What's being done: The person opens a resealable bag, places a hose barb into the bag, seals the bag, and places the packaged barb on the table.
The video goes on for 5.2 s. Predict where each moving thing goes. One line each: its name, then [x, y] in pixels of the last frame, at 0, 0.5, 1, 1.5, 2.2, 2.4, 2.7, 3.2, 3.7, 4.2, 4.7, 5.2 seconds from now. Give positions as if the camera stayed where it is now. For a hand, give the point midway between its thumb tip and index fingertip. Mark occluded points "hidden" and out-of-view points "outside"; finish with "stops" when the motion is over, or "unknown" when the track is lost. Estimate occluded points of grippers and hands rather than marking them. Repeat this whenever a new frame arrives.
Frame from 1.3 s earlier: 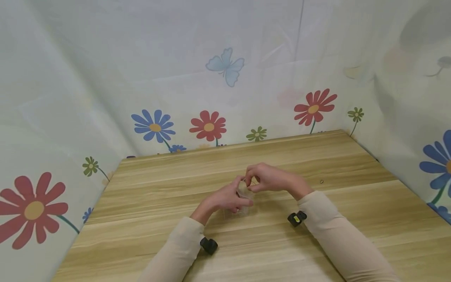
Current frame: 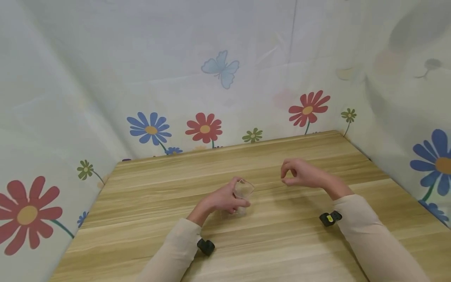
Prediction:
small metal hose barb: hidden hidden hidden [316, 182] [300, 173] [288, 173] [262, 179] [246, 189] hidden hidden hidden hidden
left hand: [243, 191] [243, 192] [243, 192] [243, 192] [243, 192] [243, 192] [242, 192] [242, 192] [241, 190] [241, 192] [236, 191] [228, 180]
right hand: [277, 179] [299, 176] [309, 179] [311, 181] [294, 173] [283, 173] [258, 179] [243, 187] [240, 188] [242, 194] [246, 195] [250, 182]

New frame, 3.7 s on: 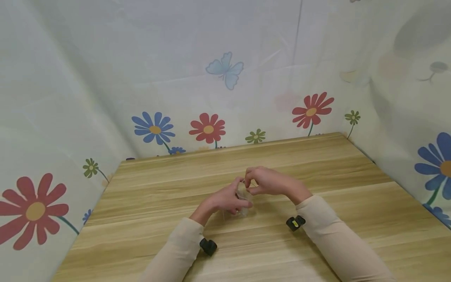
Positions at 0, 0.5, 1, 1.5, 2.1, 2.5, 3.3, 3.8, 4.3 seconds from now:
clear resealable plastic bag: [244, 198] [243, 198] [245, 198] [244, 198] [246, 180] [247, 188] stops
left hand: [244, 191] [244, 192] [239, 191] [231, 180] [228, 172] [229, 176] [240, 173] [240, 174] [234, 174]
right hand: [243, 188] [245, 194] [249, 195] [253, 183] [255, 167] [251, 167] [244, 175] [244, 175] [248, 175]

